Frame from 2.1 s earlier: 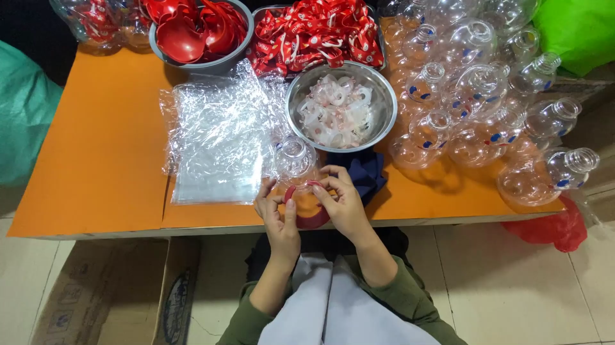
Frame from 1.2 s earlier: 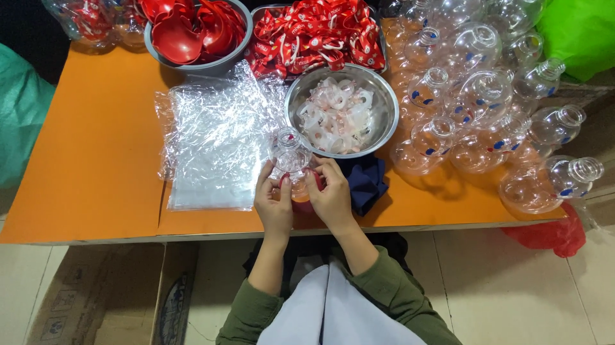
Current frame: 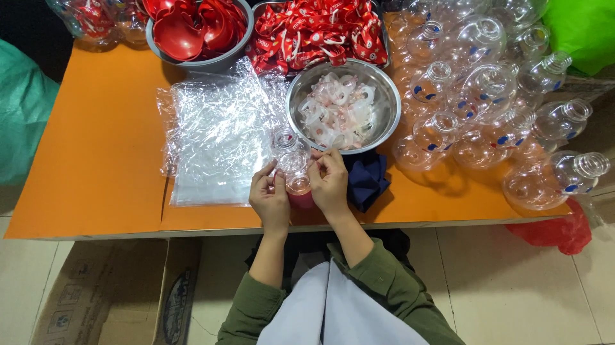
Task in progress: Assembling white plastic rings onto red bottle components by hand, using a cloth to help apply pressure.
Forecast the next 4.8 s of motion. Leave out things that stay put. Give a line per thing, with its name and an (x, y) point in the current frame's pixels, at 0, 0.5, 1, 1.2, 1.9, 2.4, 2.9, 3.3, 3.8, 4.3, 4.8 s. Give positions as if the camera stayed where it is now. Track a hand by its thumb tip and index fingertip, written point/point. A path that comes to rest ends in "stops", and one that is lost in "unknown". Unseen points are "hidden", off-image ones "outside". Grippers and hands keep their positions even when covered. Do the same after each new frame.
right hand: (312, 162)/(315, 173) (310, 160)/(313, 171) (310, 158)/(314, 171) (312, 156)/(313, 169) (317, 157)/(316, 170) (316, 162)/(315, 175) (313, 164)/(315, 181) (315, 163)/(316, 181) (312, 158)/(316, 180) (322, 158)/(321, 178) (322, 163)/(322, 158)

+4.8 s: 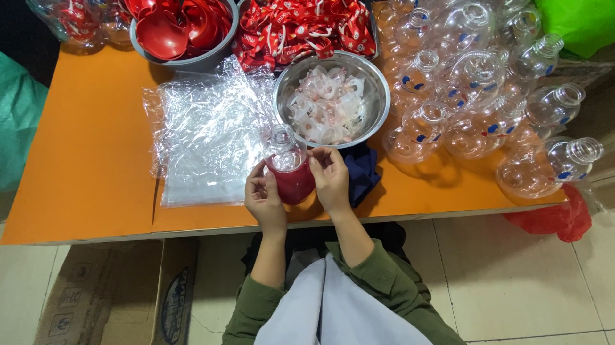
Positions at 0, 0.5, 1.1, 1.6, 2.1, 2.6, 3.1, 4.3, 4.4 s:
clear plastic bottle with red sleeve: (288, 166) (279, 162) (268, 158) stops
left hand: (270, 174)/(273, 185) (256, 168)/(255, 155) (242, 159)/(250, 148) (248, 161)/(247, 146) (247, 160)/(246, 144) (239, 160)/(242, 144) (289, 189)/(295, 173) (337, 131)/(332, 123) (335, 131)/(332, 122)
right hand: (310, 158)/(311, 153) (290, 174)/(297, 155) (268, 183)/(285, 157) (272, 182)/(284, 157) (269, 181)/(285, 156) (284, 172)/(288, 157) (346, 121)/(344, 117) (336, 120)/(337, 102) (337, 118)/(335, 100)

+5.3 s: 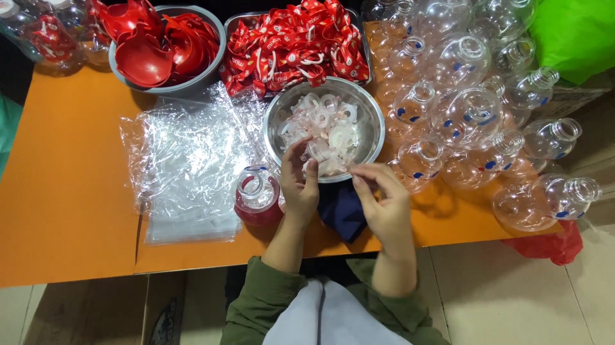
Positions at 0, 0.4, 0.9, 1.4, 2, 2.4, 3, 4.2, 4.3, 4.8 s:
translucent cap with white ring: (315, 153) (315, 156) (319, 157) (324, 163) (324, 162) (328, 168) (325, 164) stops
left hand: (316, 160)/(302, 140) (312, 162)/(301, 142) (314, 165)/(306, 145) (313, 168)/(316, 146) (320, 171)/(320, 156) (336, 175)/(315, 162) (328, 172)/(324, 146) (321, 175)/(315, 142) (317, 173)/(318, 143) (321, 175)/(313, 144)
right hand: (353, 176)/(349, 171) (343, 218)/(348, 213) (341, 170)/(349, 183) (334, 177)/(327, 174) (331, 177)/(328, 169) (335, 169)/(336, 171) (327, 176)/(329, 170) (323, 176)/(329, 175) (327, 179)/(333, 176) (328, 170)/(333, 174)

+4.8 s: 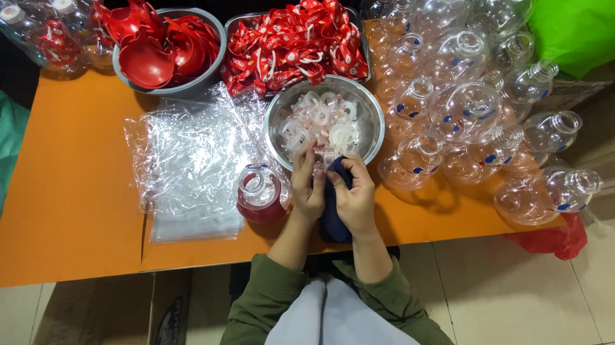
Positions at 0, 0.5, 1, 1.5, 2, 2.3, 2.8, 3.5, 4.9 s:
translucent cap with white ring: (326, 159) (323, 164) (323, 161) (324, 165) (322, 164) (325, 167) (323, 166) (317, 171) (320, 192)
navy blue cloth: (333, 200) (332, 201) (330, 200) (333, 203) (332, 201) (332, 204) (336, 205) (330, 204) (332, 220)
left hand: (321, 172)/(313, 140) (325, 176)/(308, 138) (319, 173)/(314, 145) (329, 179)/(320, 148) (325, 175)/(314, 147) (329, 176)/(322, 150) (322, 175)/(314, 150) (310, 178)/(318, 145) (325, 205)/(302, 158)
right hand: (329, 166)/(333, 170) (324, 169)/(331, 173) (334, 163)/(332, 169) (331, 164)/(332, 166) (331, 169)/(330, 168) (333, 168)/(333, 172) (337, 174)/(345, 181) (333, 182)/(330, 174) (334, 193)/(331, 212)

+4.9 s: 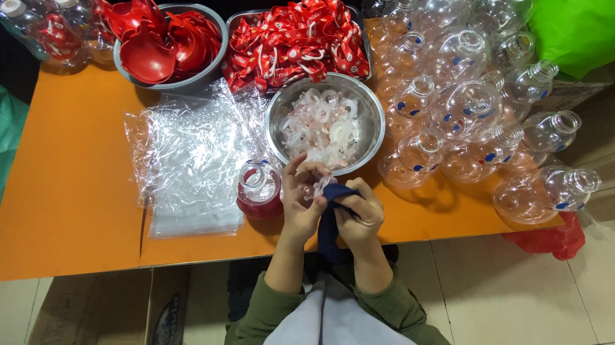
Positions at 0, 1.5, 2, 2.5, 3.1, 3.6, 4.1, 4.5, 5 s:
translucent cap with white ring: (319, 187) (314, 193) (324, 192) (320, 188) (312, 197) (312, 200) (318, 195) (312, 198) (312, 200)
navy blue cloth: (331, 215) (327, 221) (334, 216) (328, 220) (325, 222) (325, 222) (326, 220) (319, 226) (321, 226)
left hand: (324, 199)/(302, 153) (331, 206)/(306, 158) (340, 206)/(305, 159) (326, 203)/(307, 160) (330, 207)/(311, 168) (325, 211)/(303, 166) (332, 209)/(292, 155) (323, 209)/(290, 157) (326, 205)/(280, 155)
right hand: (333, 188)/(330, 207) (330, 190)/(326, 193) (343, 187)/(339, 192) (327, 195)/(327, 204) (323, 199)/(322, 199) (328, 200)/(327, 199) (333, 191)/(332, 198) (322, 199)/(321, 212) (320, 198)/(316, 203)

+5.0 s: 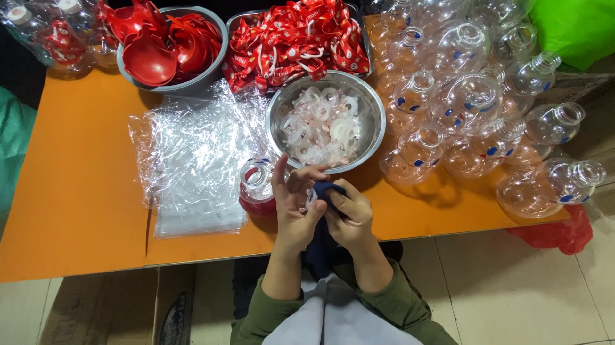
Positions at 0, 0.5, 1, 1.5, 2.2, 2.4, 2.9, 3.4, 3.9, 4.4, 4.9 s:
translucent cap with white ring: (311, 197) (317, 206) (318, 211) (300, 197) (297, 197) (294, 198) (301, 196) stops
navy blue cloth: (321, 222) (326, 238) (329, 244) (335, 219) (331, 222) (326, 220) (320, 220) (326, 212) (320, 206) (317, 212) (317, 212)
left hand: (326, 201)/(279, 154) (339, 211)/(275, 157) (341, 218)/(284, 150) (322, 198)/(258, 163) (302, 213)/(295, 180) (287, 209)/(298, 167) (294, 194)/(308, 176) (298, 188)/(309, 176) (288, 193)/(306, 181) (275, 184)/(311, 188) (284, 184)/(310, 188)
right hand: (319, 195)/(316, 200) (321, 205)/(322, 193) (322, 202)/(314, 196) (341, 181)/(348, 181) (320, 205)/(322, 191) (306, 213)/(312, 205) (305, 209)/(308, 216) (310, 197)/(313, 205) (321, 211)/(304, 202) (319, 208)/(297, 204) (315, 207)/(295, 206)

